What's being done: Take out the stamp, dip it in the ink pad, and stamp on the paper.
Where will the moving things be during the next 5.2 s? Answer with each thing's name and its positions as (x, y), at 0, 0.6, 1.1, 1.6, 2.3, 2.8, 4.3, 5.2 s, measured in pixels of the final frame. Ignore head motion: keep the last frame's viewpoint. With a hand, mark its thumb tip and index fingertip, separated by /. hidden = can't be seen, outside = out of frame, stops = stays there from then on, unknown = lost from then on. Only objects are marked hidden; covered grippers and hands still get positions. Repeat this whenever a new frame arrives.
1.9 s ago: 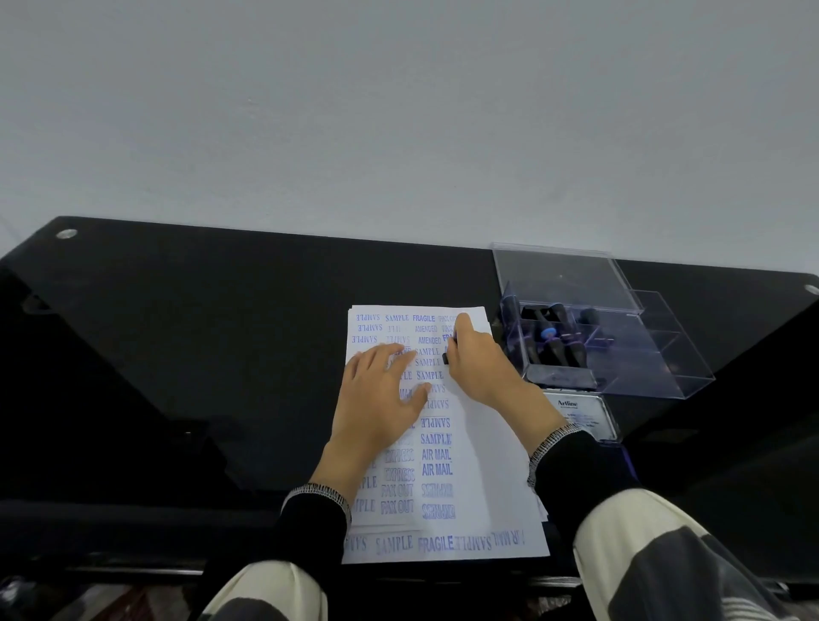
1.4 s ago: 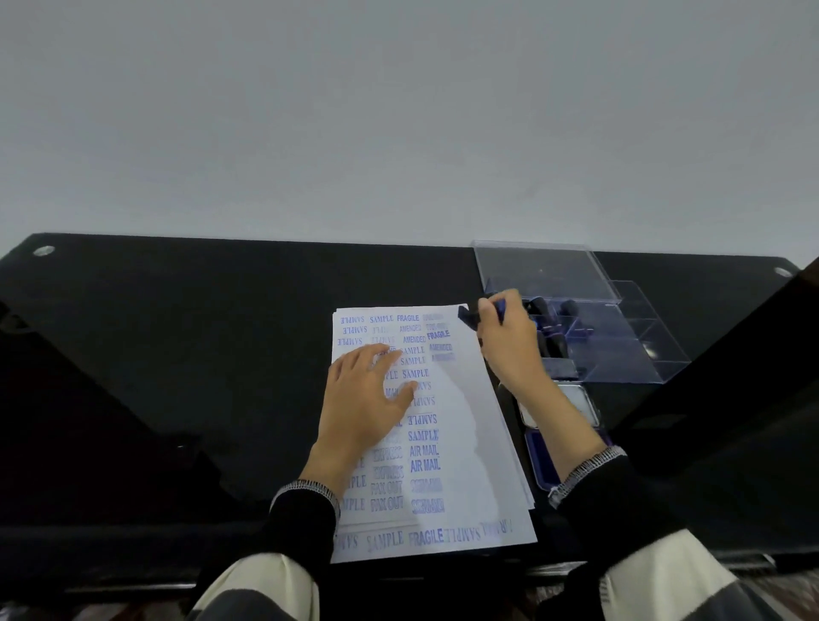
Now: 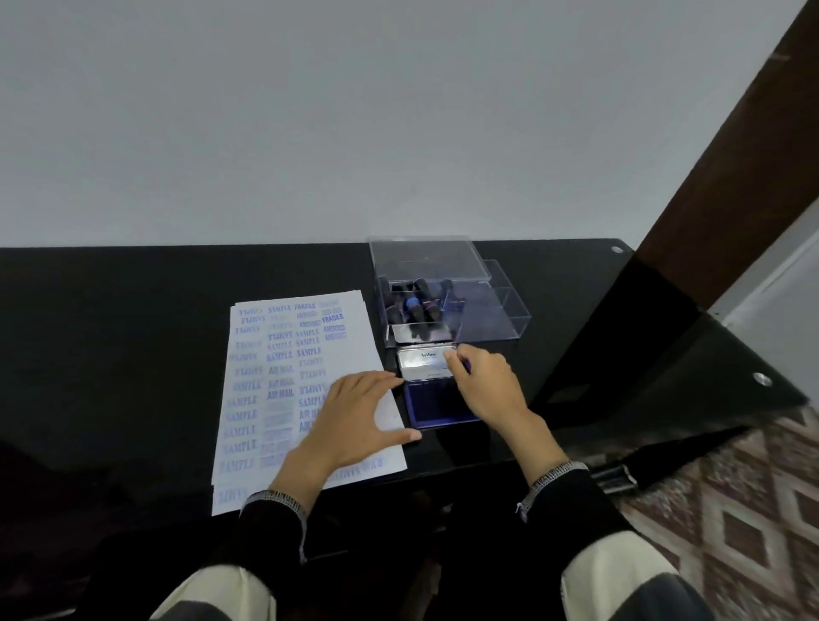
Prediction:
dark rubber stamp with blue handle: (463, 368) (447, 378) stops
right hand: (448, 349)/(462, 376) (437, 355)/(445, 370) (440, 358)/(443, 369) (441, 361)/(443, 373) (442, 362)/(444, 374) (440, 364)/(445, 376) (439, 359)/(443, 371) (438, 358)/(443, 371)

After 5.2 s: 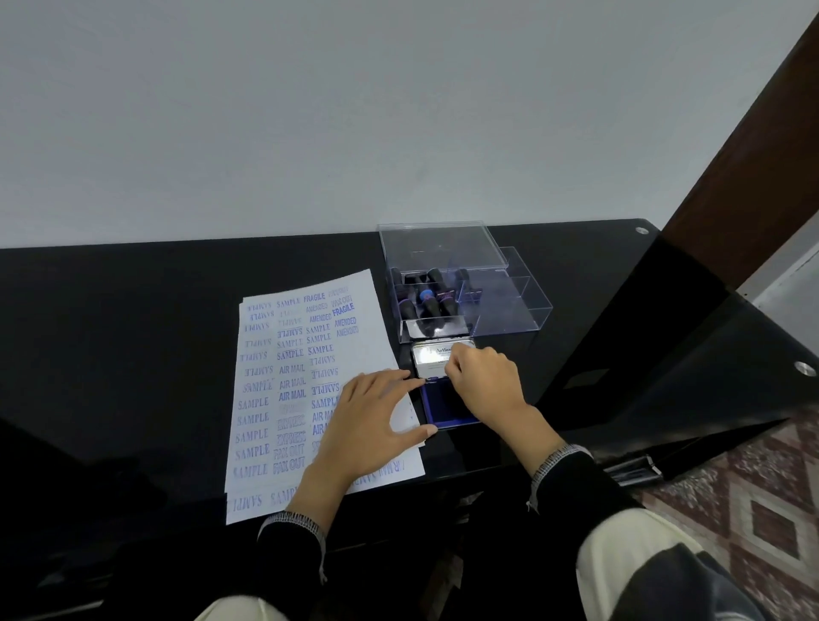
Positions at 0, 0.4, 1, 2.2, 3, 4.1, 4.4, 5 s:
dark rubber stamp with blue handle: (463, 375) (462, 377) (462, 373) (361, 323) (342, 334) stops
left hand: (434, 420)/(423, 373) (433, 420)/(422, 371) (433, 420)/(422, 373) (297, 360)/(301, 345) (319, 354)/(317, 328) (318, 356)/(327, 335) (320, 356)/(328, 336) (318, 357)/(314, 337)
right hand: (456, 354)/(461, 367) (458, 356)/(460, 369) (455, 353)/(459, 364) (355, 311)/(362, 325) (332, 318)/(347, 324) (333, 325)/(342, 325) stops

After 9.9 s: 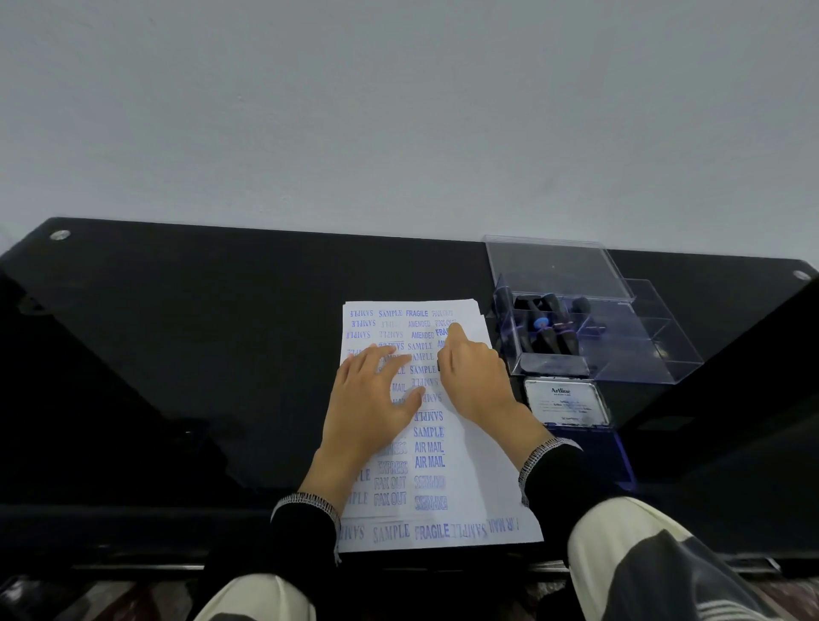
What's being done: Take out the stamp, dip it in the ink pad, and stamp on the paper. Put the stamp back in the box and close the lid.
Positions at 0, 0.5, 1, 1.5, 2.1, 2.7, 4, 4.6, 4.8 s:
dark rubber stamp with blue handle: (450, 359) (449, 357) (494, 338) (544, 375) (657, 295) (623, 295) hidden (609, 317) (609, 317)
left hand: (420, 386)/(406, 354) (420, 385)/(406, 353) (420, 385)/(407, 353) (417, 385)/(423, 376) (483, 378)/(475, 358) (483, 382)/(471, 364) (466, 375)/(468, 361) (434, 443)/(410, 398) (414, 428)/(382, 395)
right hand: (446, 341)/(451, 348) (447, 330)/(454, 342) (509, 324)/(504, 336) (535, 369)/(532, 366) (651, 289)/(656, 295) (619, 296)/(632, 288) (590, 279)/(579, 280) (488, 433)/(477, 409) (487, 437)/(488, 405)

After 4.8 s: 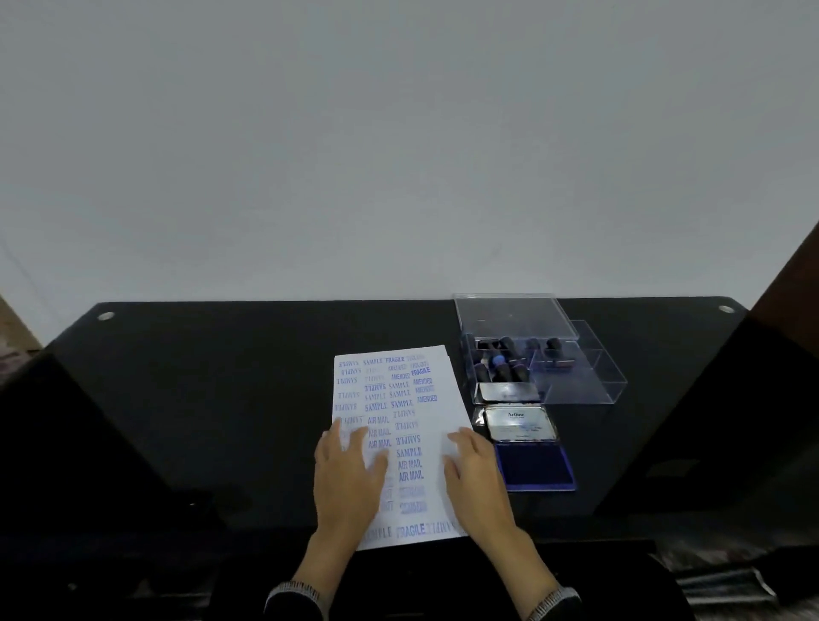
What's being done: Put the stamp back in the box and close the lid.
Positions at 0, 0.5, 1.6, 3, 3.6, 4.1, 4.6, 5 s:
stack of stamped white paper: (399, 440) (404, 441) (379, 336) (394, 346) stops
Artline ink pad: (526, 443) (526, 443) (526, 443) (526, 443) (526, 443) (502, 446) (411, 405) (403, 397)
left hand: (390, 446)/(365, 423) (359, 427)/(337, 430) (314, 342)/(315, 338) (346, 367)/(336, 351) (432, 403)/(444, 400) (465, 435)/(464, 422) (373, 417)/(385, 392) (371, 396)/(379, 376)
right hand: (450, 451)/(451, 426) (439, 452)/(467, 424) (449, 363)/(445, 355) (442, 375)/(453, 353) (488, 390)/(478, 384) (542, 448)/(531, 447) (443, 399)/(440, 390) (437, 378)/(429, 375)

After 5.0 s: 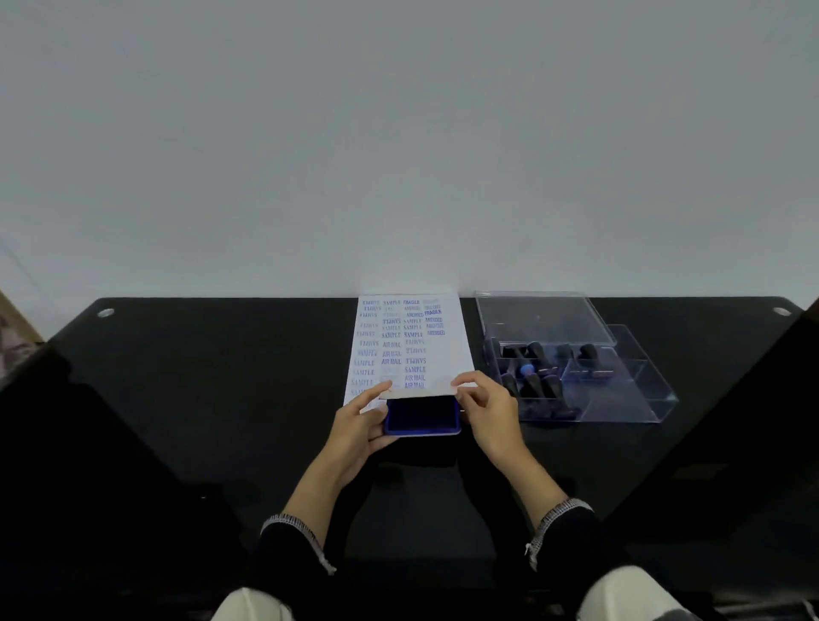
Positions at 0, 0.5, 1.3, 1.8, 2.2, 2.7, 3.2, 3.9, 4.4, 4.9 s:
Artline ink pad: (422, 414) (428, 393) (625, 374) (613, 383) (614, 389) (621, 405) (643, 409) stops
clear plastic box lid: (543, 319) (543, 319) (543, 319) (543, 319) (543, 319) (543, 319) (543, 319) (545, 304) (552, 318) (587, 367)
left hand: (386, 410)/(395, 387) (389, 397)/(400, 375) (523, 417)/(510, 371) (519, 412)/(509, 369) (503, 410)/(507, 365) (496, 414)/(514, 395) (474, 328)/(484, 327) (496, 312)/(492, 317) (482, 306)/(494, 314) (517, 371)/(502, 366)
right hand: (460, 391)/(451, 389) (448, 395)/(460, 382) (650, 373)/(652, 363) (628, 396)/(629, 391) (625, 395)/(621, 400) (627, 412)/(631, 404) (575, 378)/(572, 360) (567, 378)/(564, 368) (653, 344)/(640, 352) (704, 394)/(698, 379)

